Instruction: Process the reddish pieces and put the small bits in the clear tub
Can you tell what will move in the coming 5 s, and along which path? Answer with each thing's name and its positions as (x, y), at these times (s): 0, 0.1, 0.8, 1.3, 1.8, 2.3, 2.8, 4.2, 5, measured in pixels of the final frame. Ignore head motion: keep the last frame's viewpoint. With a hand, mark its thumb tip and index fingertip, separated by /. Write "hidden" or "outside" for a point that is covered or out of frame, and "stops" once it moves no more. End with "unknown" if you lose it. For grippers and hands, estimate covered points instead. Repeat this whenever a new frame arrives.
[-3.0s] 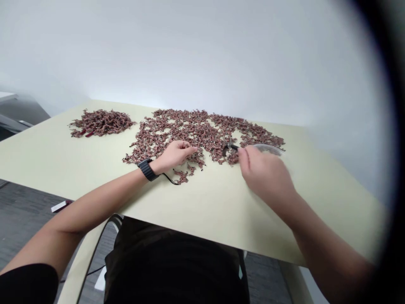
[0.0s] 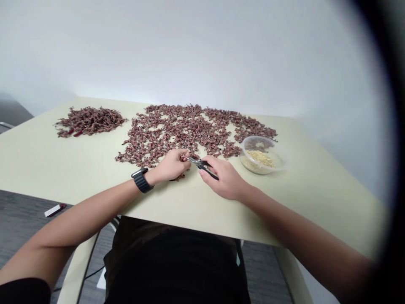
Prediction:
black-handled pliers: (202, 165) (202, 165) (201, 165) (201, 161) (206, 160) (209, 158) stops
small reddish piece: (188, 159) (188, 159) (188, 159) (190, 154) (192, 151) stops
left hand: (192, 164)/(186, 163) (192, 164)/(187, 164) (192, 165)/(188, 165) (196, 162)/(195, 158) (193, 155)/(198, 149) (195, 153)/(194, 160) (195, 152)/(192, 158) (195, 153)/(196, 154) (196, 154)/(197, 147)
right hand: (201, 172)/(200, 167) (200, 172)/(200, 167) (200, 172)/(203, 173) (203, 161)/(202, 171) (209, 155)/(205, 169) (207, 164)/(208, 159) (207, 165)/(208, 157) (207, 165)/(208, 159) (208, 159)/(210, 165)

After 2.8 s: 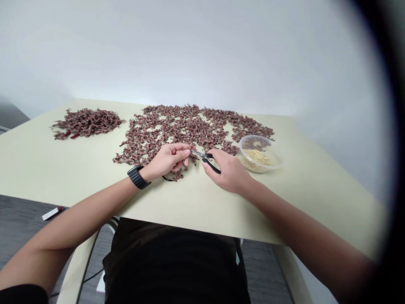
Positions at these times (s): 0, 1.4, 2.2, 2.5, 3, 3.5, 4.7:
left hand: (192, 152)/(190, 158) (193, 153)/(194, 154) (193, 154)/(195, 147) (193, 153)/(194, 147) (193, 154)/(194, 148) (194, 156)/(196, 146) (192, 152)/(196, 152)
right hand: (205, 165)/(206, 157) (205, 164)/(206, 159) (205, 159)/(208, 164) (205, 162)/(207, 162) (204, 163)/(206, 162) (208, 153)/(205, 169) (204, 165)/(206, 155)

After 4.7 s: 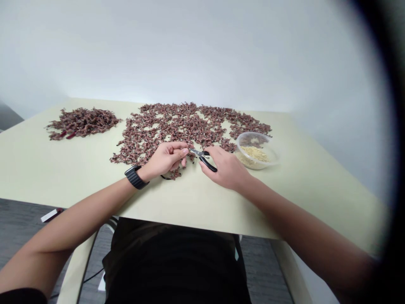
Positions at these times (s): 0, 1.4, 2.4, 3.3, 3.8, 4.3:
left hand: (189, 150)/(194, 150) (190, 150)/(193, 145) (185, 154)/(191, 146) (188, 150)/(197, 147) (192, 151)/(191, 146) (183, 155)/(187, 145)
right hand: (202, 163)/(203, 153) (200, 163)/(202, 153) (203, 153)/(201, 168) (201, 163)/(201, 154) (196, 161)/(196, 163) unknown

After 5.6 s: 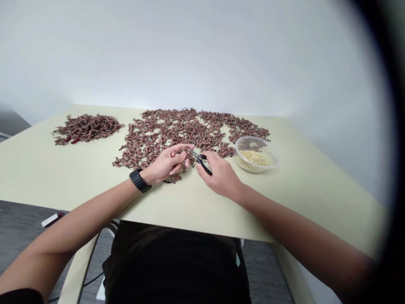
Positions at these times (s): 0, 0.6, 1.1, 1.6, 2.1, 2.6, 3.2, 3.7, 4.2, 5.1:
left hand: (189, 153)/(195, 149) (183, 159)/(189, 149) (188, 151)/(192, 147) (189, 152)/(195, 149) (193, 156)/(189, 149) (192, 155)/(188, 149) (182, 158)/(188, 148) (189, 151)/(189, 144) (189, 152)/(194, 148) (180, 159)/(189, 149)
right hand: (199, 165)/(200, 157) (199, 158)/(197, 171) (201, 162)/(202, 156) (198, 165)/(199, 159) (195, 164)/(196, 166) (194, 164)/(194, 165) unknown

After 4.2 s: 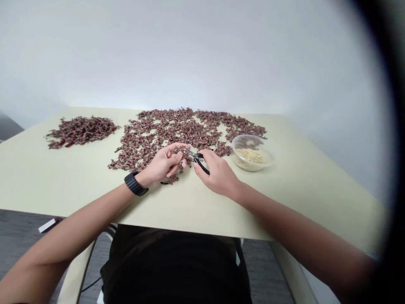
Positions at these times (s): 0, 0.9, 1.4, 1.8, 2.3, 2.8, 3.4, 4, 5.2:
left hand: (185, 153)/(191, 149) (177, 160)/(185, 149) (185, 154)/(192, 150) (185, 154)/(192, 150) (189, 157)/(186, 149) (178, 159)/(184, 146) (184, 153)/(189, 147) (182, 153)/(190, 150) (184, 160)/(185, 149)
right hand: (196, 164)/(196, 156) (197, 158)/(195, 172) (197, 164)/(197, 155) (196, 165)/(197, 157) (193, 165)/(192, 166) (193, 161)/(192, 171) (198, 162)/(198, 157) (197, 165)/(197, 156) (192, 163)/(192, 171)

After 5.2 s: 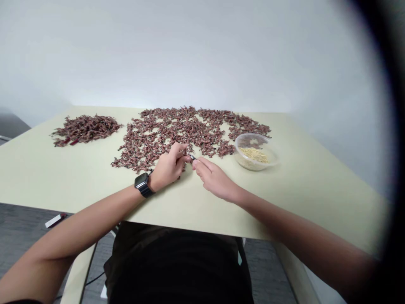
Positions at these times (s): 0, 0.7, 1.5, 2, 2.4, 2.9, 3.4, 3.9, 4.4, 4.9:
black-handled pliers: (193, 158) (201, 154) (199, 157) (195, 161) (201, 158) (199, 156) (199, 157) (198, 157) (196, 157) (202, 151)
left hand: (186, 158)/(187, 147) (187, 151)/(189, 145) (187, 150)/(194, 145) (185, 158)/(192, 143) (183, 153)/(189, 140) (186, 151)/(193, 144) (187, 151)/(193, 142) (190, 153)/(193, 141) (192, 154)/(192, 140) (186, 151)/(187, 148)
right hand: (194, 161)/(194, 169) (199, 160)/(199, 158) (198, 162)/(200, 159) (197, 158)/(195, 169) (202, 154)/(199, 165) (199, 162)/(199, 155) (198, 163)/(199, 158) (198, 163)/(200, 159) (196, 162)/(197, 164) (203, 154)/(202, 162)

